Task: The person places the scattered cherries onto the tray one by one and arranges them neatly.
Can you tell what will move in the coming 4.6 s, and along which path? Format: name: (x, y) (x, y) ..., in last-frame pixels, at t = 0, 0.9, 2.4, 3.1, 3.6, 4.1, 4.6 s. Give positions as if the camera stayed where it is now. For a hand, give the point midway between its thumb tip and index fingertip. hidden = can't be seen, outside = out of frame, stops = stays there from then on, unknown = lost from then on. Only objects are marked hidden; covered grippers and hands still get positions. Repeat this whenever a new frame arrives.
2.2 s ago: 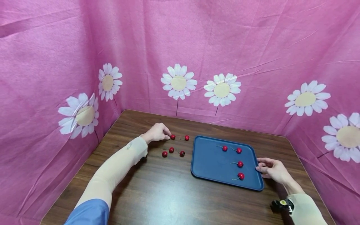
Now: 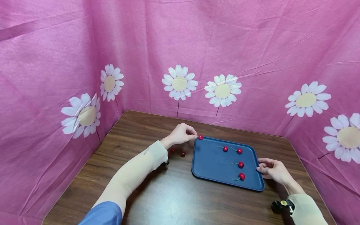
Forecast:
red cherry: (201, 137) (221, 150) (226, 161) stops
left hand: (201, 138) (222, 150) (227, 162) (227, 162) (227, 155) (218, 153) (206, 150)

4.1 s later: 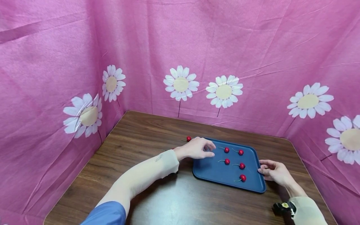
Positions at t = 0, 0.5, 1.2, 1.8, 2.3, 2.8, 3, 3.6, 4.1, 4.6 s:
left hand: (219, 154) (207, 151) (182, 143) (166, 150) (168, 155) (169, 154) (168, 153) (169, 150) (166, 155) (171, 158)

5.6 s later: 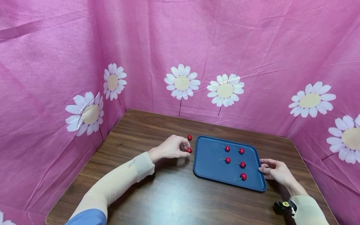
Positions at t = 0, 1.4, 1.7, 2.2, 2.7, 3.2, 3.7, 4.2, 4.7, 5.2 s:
red cherry: (189, 151) (229, 168) (228, 173) stops
left hand: (192, 154) (234, 171) (235, 178) (234, 178) (234, 177) (225, 165) (198, 152) (177, 149) stops

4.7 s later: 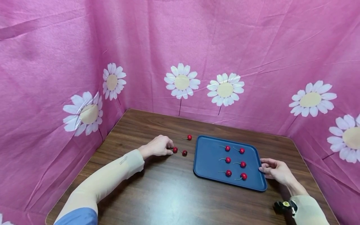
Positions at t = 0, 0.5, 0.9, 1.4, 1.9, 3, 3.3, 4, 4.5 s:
red cherry: (175, 150) (175, 150) (175, 150) (177, 148) (188, 145) (212, 143) (210, 143) stops
left hand: (176, 152) (176, 151) (179, 152) (181, 151) (192, 148) (217, 146) (214, 146) stops

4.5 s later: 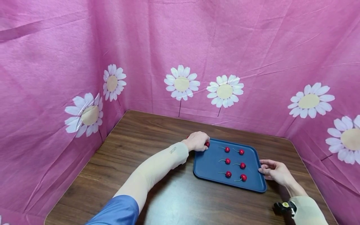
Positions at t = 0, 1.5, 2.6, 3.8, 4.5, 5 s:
dark red cherry: (185, 154) (185, 154) (185, 155) (206, 151) (208, 157) (208, 156)
left hand: (212, 148) (187, 149) (186, 156) (207, 154) (210, 159) (209, 159)

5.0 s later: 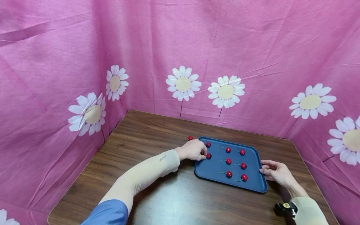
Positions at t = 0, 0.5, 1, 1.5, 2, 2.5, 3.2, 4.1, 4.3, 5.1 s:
red cherry: (191, 138) (191, 138) (191, 138) (191, 138) (192, 139) (194, 144) (207, 167) stops
left hand: (210, 159) (210, 152) (197, 141) (193, 141) (193, 141) (196, 145) (209, 168) (208, 172) (208, 172) (169, 115)
right hand: (268, 168) (267, 169) (267, 169) (267, 169) (268, 168) (267, 169) (267, 168) (266, 170) (265, 170) (285, 148)

